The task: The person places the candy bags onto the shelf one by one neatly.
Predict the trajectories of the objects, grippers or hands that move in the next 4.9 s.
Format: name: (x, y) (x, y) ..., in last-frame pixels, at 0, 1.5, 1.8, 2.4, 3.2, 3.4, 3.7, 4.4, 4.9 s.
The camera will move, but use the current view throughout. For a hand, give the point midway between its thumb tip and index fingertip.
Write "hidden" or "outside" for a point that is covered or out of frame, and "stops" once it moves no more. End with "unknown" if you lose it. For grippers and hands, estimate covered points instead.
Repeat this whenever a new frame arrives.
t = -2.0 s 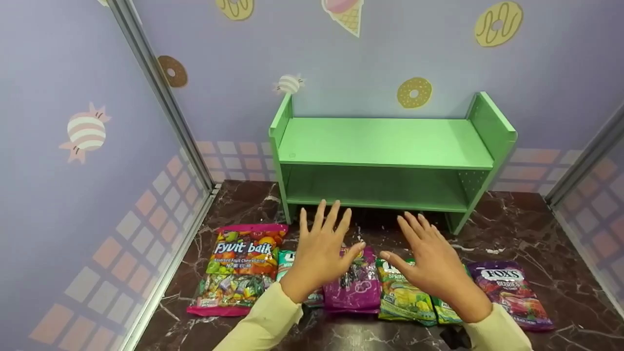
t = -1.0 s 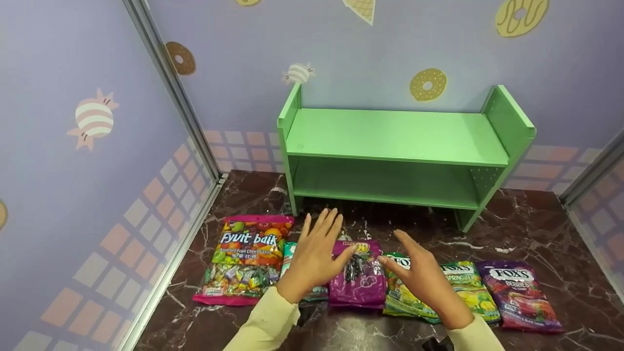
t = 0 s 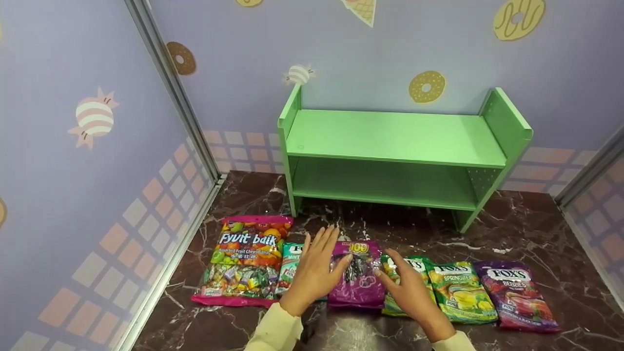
left hand: (341, 237) (336, 254) unknown
right hand: (376, 254) (372, 262) stops

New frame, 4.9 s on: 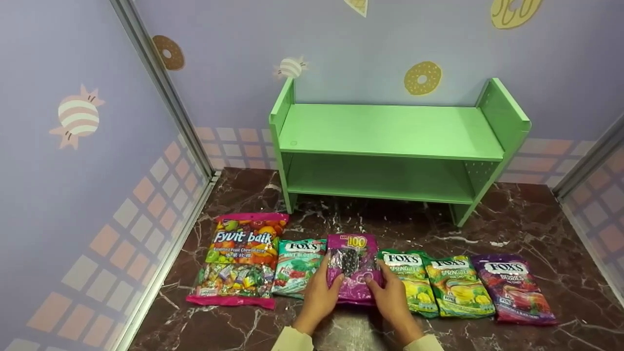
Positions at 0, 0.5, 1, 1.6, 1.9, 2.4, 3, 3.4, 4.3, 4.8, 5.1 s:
stack of purple Lot 100 candy bags: (352, 267) (353, 264) (352, 260) (353, 255) (354, 253) (355, 250) (357, 245) (357, 242) (360, 238) (361, 233) (362, 231)
left hand: (332, 259) (332, 256) (331, 253) (330, 248) (331, 247) (330, 244) (331, 239) (332, 236) (334, 232) (335, 227) (335, 225)
right hand: (370, 263) (370, 260) (370, 258) (372, 253) (373, 251) (374, 247) (375, 242) (376, 240) (380, 236) (381, 231) (382, 230)

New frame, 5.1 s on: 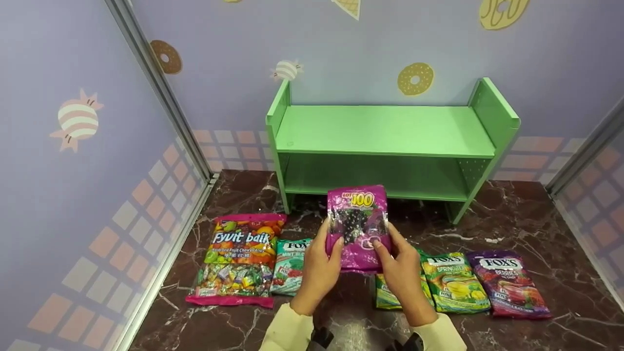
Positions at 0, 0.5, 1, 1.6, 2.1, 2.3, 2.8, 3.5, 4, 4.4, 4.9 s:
stack of purple Lot 100 candy bags: (358, 228) (359, 223) (358, 219) (358, 215) (360, 211) (361, 208) (364, 204) (369, 197) (370, 193) (369, 191) (371, 188)
right hand: (378, 227) (379, 221) (378, 218) (378, 213) (381, 208) (382, 207) (384, 201) (383, 200) (382, 204) stops

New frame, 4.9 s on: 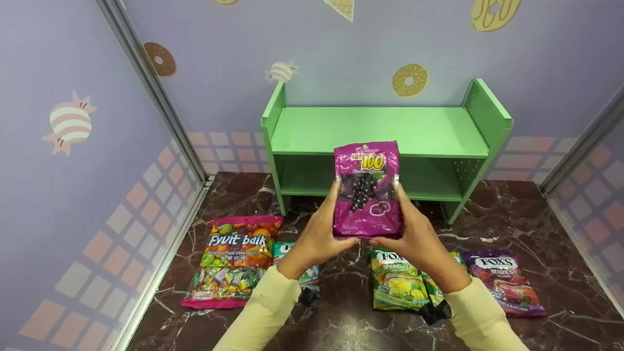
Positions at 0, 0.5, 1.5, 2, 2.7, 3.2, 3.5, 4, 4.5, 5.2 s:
stack of purple Lot 100 candy bags: (367, 189) (366, 184) (372, 171) (373, 166) (374, 162) (373, 160) (374, 158) (375, 154) (373, 151) (374, 148)
left hand: (345, 204) (344, 199) (350, 182) (351, 176) (352, 170) unknown
right hand: (381, 208) (382, 202) (388, 185) (387, 179) (387, 174) (386, 170) (387, 166) (387, 162) (387, 155) (387, 148)

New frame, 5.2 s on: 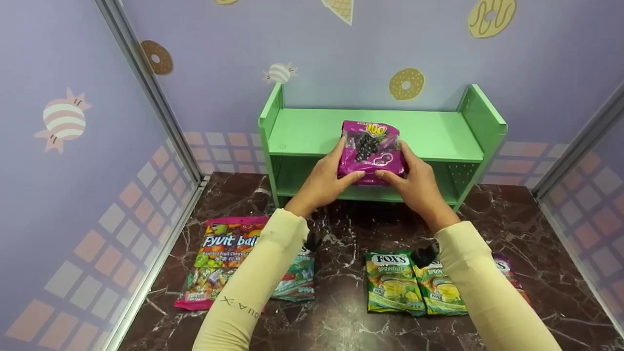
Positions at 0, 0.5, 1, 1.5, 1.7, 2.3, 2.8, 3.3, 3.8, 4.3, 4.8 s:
stack of purple Lot 100 candy bags: (371, 150) (372, 148) (374, 144) (375, 142) (375, 140) (375, 139) (375, 141) (376, 139) (379, 139) (383, 137) (386, 133)
left hand: (350, 149) (352, 145) (353, 140) (354, 137) (354, 136) (360, 135) (358, 140) unknown

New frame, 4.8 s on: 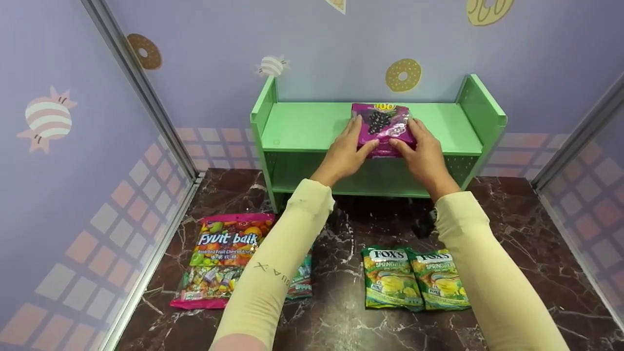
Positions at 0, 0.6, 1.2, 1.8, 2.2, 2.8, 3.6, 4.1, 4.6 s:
right hand: (394, 123) (394, 121) (395, 121) (398, 122) (413, 127) (426, 140) (433, 155) (440, 165) (446, 177)

